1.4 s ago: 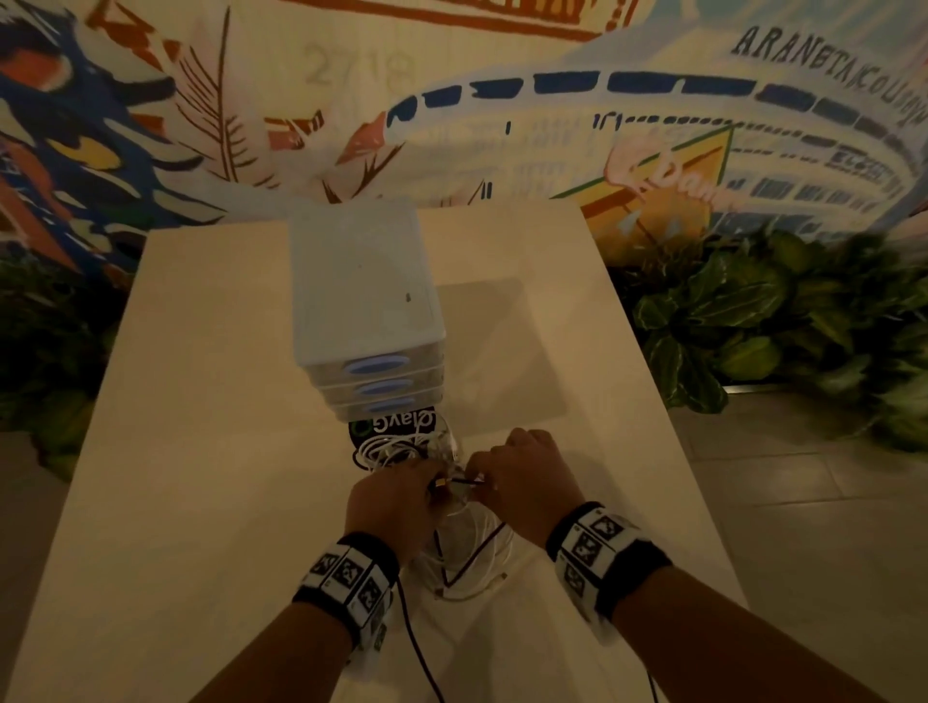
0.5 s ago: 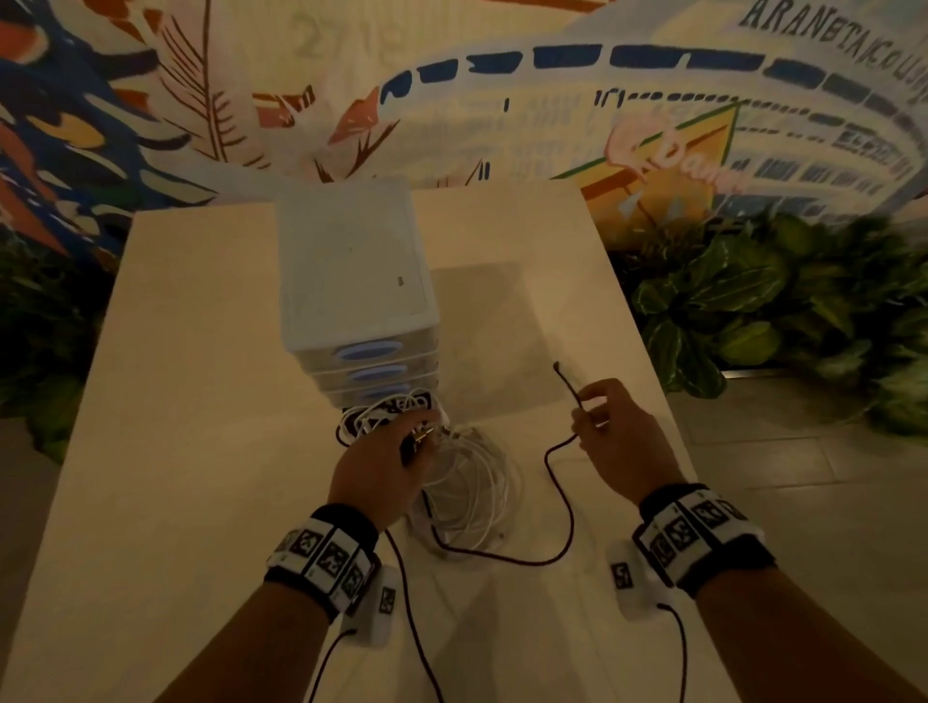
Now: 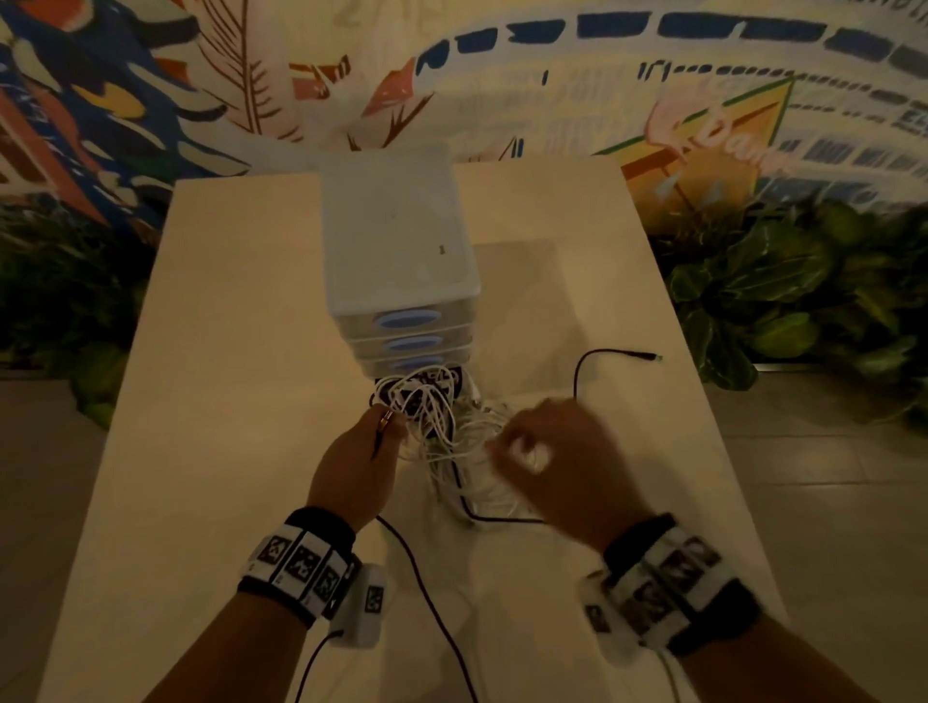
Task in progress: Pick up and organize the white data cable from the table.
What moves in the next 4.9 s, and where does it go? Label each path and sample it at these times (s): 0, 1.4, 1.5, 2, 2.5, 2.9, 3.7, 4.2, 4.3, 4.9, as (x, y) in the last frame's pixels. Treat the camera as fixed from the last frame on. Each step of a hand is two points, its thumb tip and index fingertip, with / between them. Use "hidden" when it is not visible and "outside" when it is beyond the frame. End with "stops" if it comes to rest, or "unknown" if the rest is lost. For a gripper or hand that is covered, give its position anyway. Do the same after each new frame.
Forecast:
tangled bundle of white cables: (457, 442) (488, 469) (486, 465) (490, 463) (506, 474) (506, 465) (484, 486) (479, 475) (482, 479) (496, 499)
black cable with green-trimmed plug: (515, 520) (554, 544) (537, 544) (590, 507) (604, 526) (616, 521) (528, 548) (550, 565) (548, 565) (529, 562)
black cable with yellow plug: (432, 609) (433, 638) (431, 637) (434, 650) (441, 641) (440, 635) (441, 630) (432, 636) (433, 632) (438, 644)
left hand: (397, 419)/(401, 437) (432, 448)/(436, 436) (431, 458)/(436, 436) (448, 474)/(439, 451) (455, 440)/(452, 439) (450, 423)/(455, 411) (457, 433)/(470, 425) (429, 415)/(443, 408) (427, 416)/(442, 409) (457, 451)/(415, 457)
right hand: (497, 442)/(513, 448) (532, 462)/(537, 484) (517, 515)/(545, 516) (485, 528)/(502, 547) (501, 545)/(504, 576) (519, 529)/(524, 566) (467, 440)/(471, 452) (478, 467)/(479, 458) (480, 442)/(476, 444) (460, 452)/(465, 452)

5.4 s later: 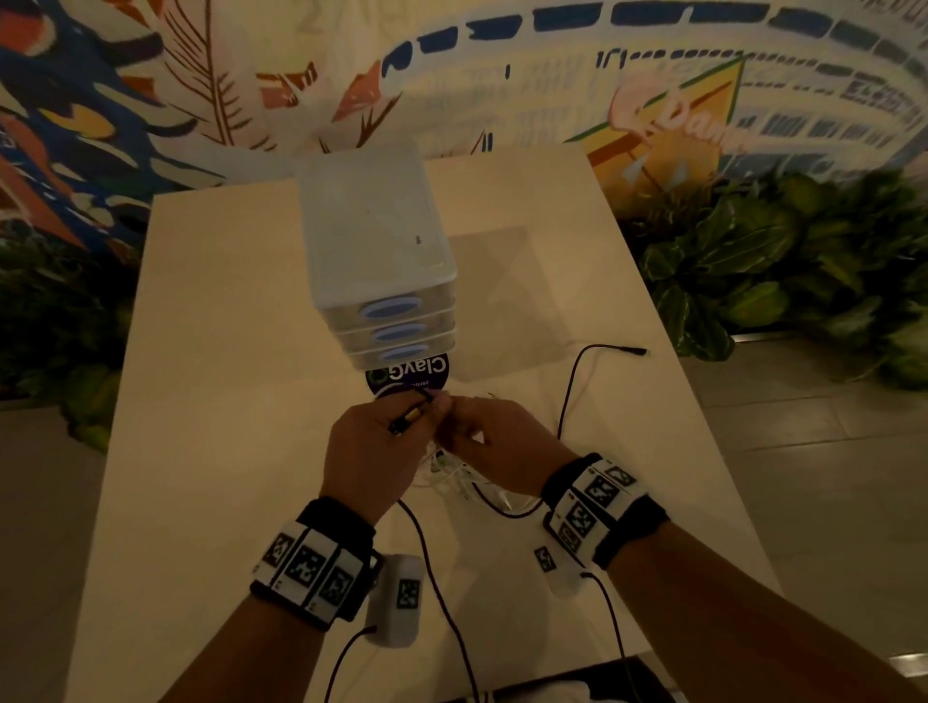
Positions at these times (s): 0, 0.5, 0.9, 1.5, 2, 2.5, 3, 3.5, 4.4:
black cable with green-trimmed plug: (515, 515) (499, 495) (449, 431) (317, 416) (394, 334) (365, 370) (418, 412) (441, 382) (468, 360)
black cable with yellow plug: (439, 602) (435, 601) (433, 607) (446, 610) (442, 599) (445, 592) (426, 584) (427, 589) (420, 603)
left hand: (443, 404)/(453, 407) (438, 424)/(434, 405) (429, 407)/(432, 392) (450, 422)/(457, 433) (434, 390)/(423, 368) (456, 428)/(453, 393) (386, 381)/(363, 343) (412, 435)/(355, 365) (401, 461)/(393, 452)
right hand: (436, 430)/(439, 434) (441, 444)/(439, 445) (439, 448)/(451, 462) (445, 449)/(447, 449) (462, 456)/(467, 467) (451, 464)/(452, 469) (461, 470)/(469, 472) (492, 413)/(493, 418) (556, 387)/(556, 385)

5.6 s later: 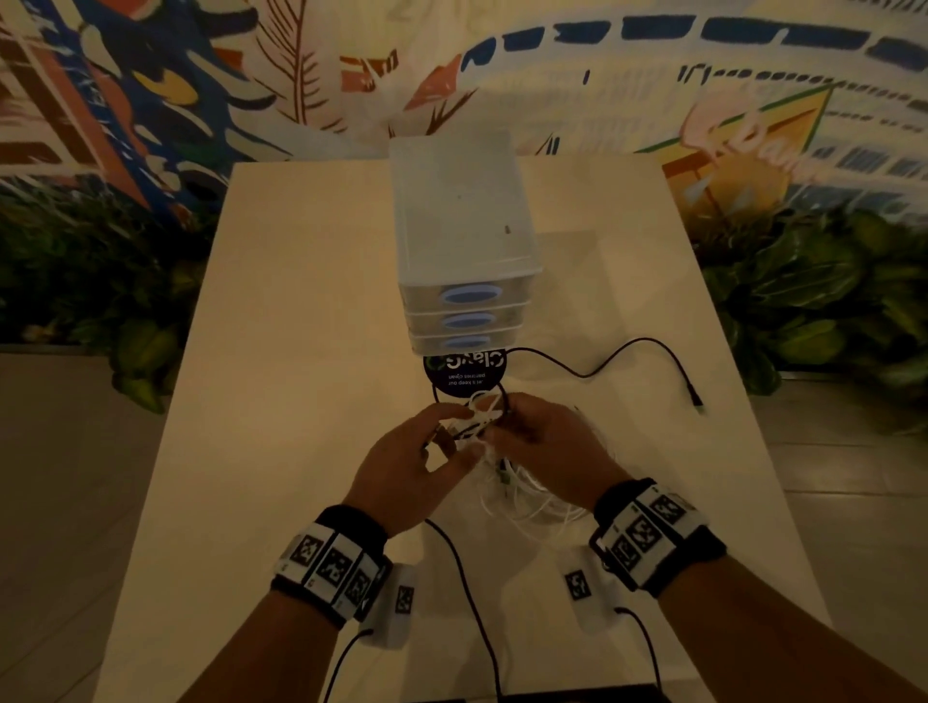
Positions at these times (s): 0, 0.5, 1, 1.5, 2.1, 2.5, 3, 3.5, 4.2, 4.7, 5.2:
tangled bundle of white cables: (525, 486) (530, 467) (536, 476) (527, 471) (524, 470) (528, 474) (521, 475) (534, 463) stops
black cable with green-trimmed plug: (536, 354) (541, 349) (537, 344) (527, 343) (528, 342) (524, 341) (524, 343) (534, 291) (540, 332) (504, 391) (605, 375)
black cable with yellow plug: (471, 602) (456, 588) (456, 565) (456, 574) (460, 578) (464, 583) (459, 591) (466, 591) (463, 568) (458, 549) (498, 494)
left hand: (480, 445)/(476, 417) (457, 441)/(460, 431) (489, 432)/(479, 433) (485, 433)/(479, 427) (478, 435)/(476, 431) (477, 427)/(478, 428) (464, 425)/(459, 429) (473, 422)/(448, 377) (464, 369)/(473, 411) (437, 369)/(399, 423) (523, 362)/(482, 337)
right hand: (489, 428)/(477, 413) (518, 418)/(512, 412) (516, 411)/(511, 413) (529, 408)/(532, 384) (515, 422)/(526, 427) (493, 414)/(491, 421) (517, 415)/(513, 426) (535, 333)/(528, 341) (552, 370)/(565, 313) (600, 335)/(612, 343) (684, 271)/(673, 289)

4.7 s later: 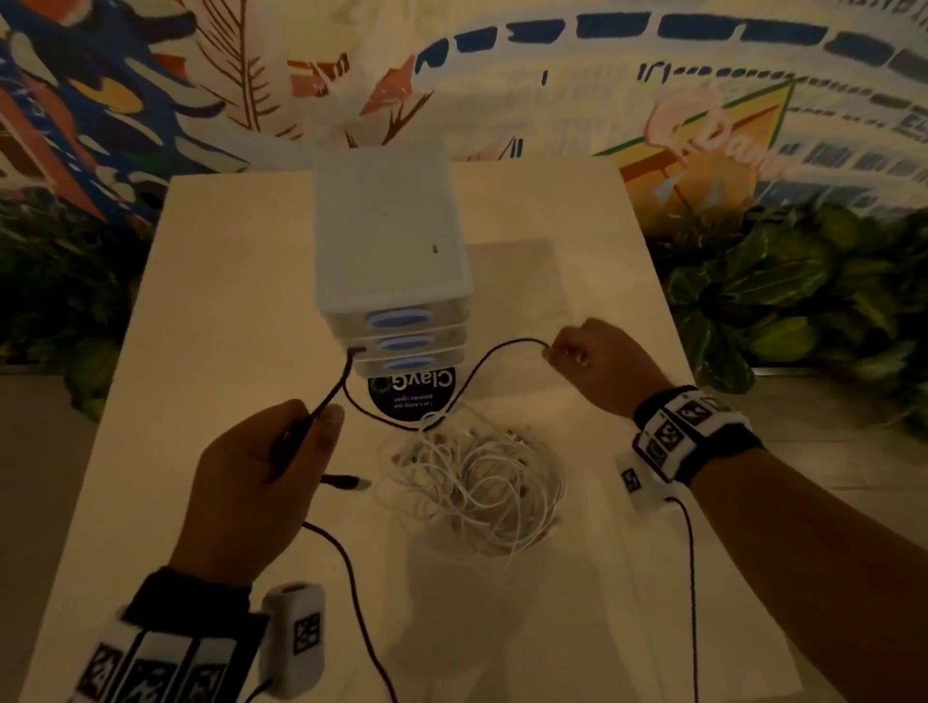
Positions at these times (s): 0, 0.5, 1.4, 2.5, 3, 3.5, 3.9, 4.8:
black cable with green-trimmed plug: (435, 422) (516, 417) (377, 505) (401, 559) outside outside outside outside
black cable with yellow plug: (358, 616) (388, 561) outside outside outside outside outside outside
left hand: (340, 412)/(302, 472) (423, 408)/(378, 381) (217, 502)/(196, 551) outside/(303, 646) outside/(329, 667) (310, 627)/(341, 536) (299, 531)/(394, 555) outside
right hand: (546, 353)/(560, 360) (599, 300)/(592, 318) (542, 538)/(552, 554) (611, 538)/(621, 547) (539, 639)/(524, 534) (468, 618)/outside outside/(328, 689) outside

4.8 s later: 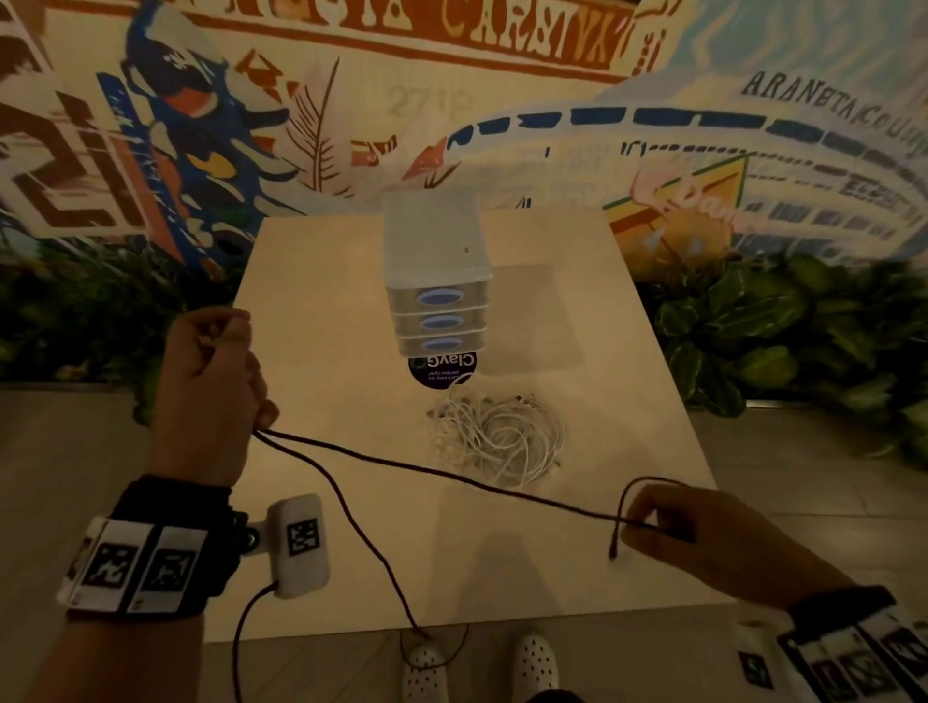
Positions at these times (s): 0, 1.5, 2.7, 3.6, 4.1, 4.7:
black cable with green-trimmed plug: (450, 475) (465, 508) (577, 439) (462, 464) (452, 466) (419, 501)
black cable with yellow plug: (374, 551) (397, 559) (566, 425) (452, 462) (442, 473) (411, 509)
left hand: (236, 319)/(245, 324) (391, 336)/(407, 325) (557, 374)/(570, 439) (381, 262)/(398, 279) (411, 361)/(442, 374) (369, 396)/(394, 406)
right hand: (622, 541)/(628, 536) (598, 672)/(608, 657) (533, 415)/(513, 436) (595, 678)/(616, 665) (511, 369)/(514, 371) (471, 400)/(475, 388)

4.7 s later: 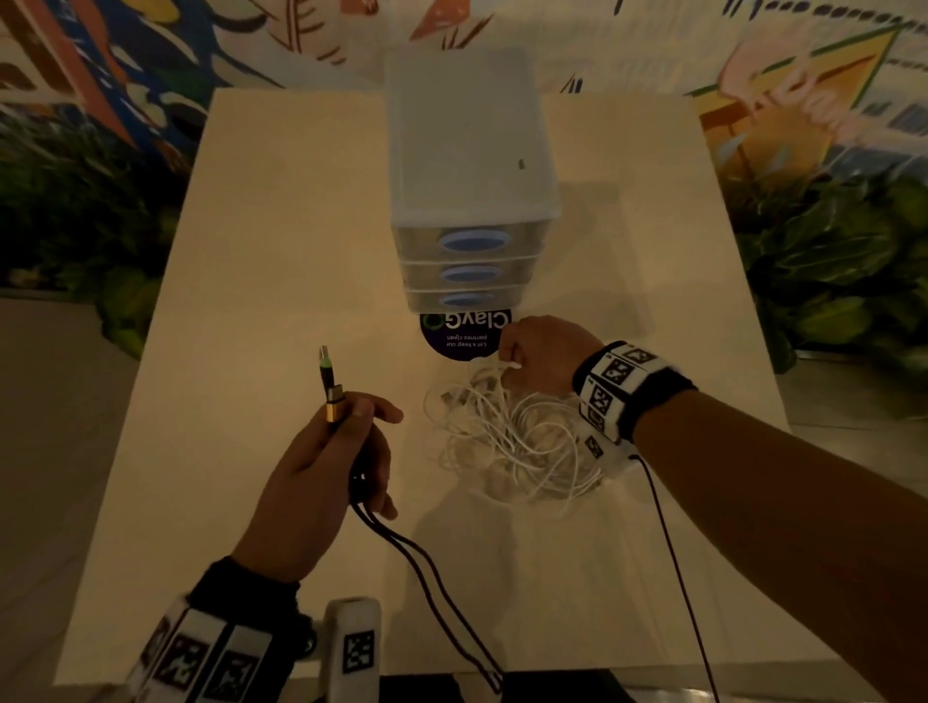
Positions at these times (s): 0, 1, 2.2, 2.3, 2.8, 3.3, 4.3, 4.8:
black cable with green-trimmed plug: (439, 583) (464, 578) (462, 570) (463, 566) (458, 534) (481, 570) (513, 617) (449, 611)
black cable with yellow plug: (428, 597) (447, 619) (435, 542) (435, 542) (438, 533) (479, 626) (500, 627) (432, 608)
white USB data cable: (500, 374) (516, 323) (480, 367) (476, 367) (462, 352) (511, 301) (533, 347) (481, 320)
left hand: (364, 408)/(402, 420) (458, 388)/(474, 399) (436, 381)/(451, 383) (440, 382)/(453, 383) (455, 358)/(454, 361) (504, 394)/(493, 374) (520, 427)/(535, 436) (373, 370)/(430, 362)
right hand: (502, 378)/(507, 360) (553, 292)/(541, 284) (517, 332)/(524, 353) (511, 344)/(513, 355) (475, 424)/(482, 399) (525, 374)/(520, 380) (519, 402)/(504, 312) (501, 363)/(502, 355)

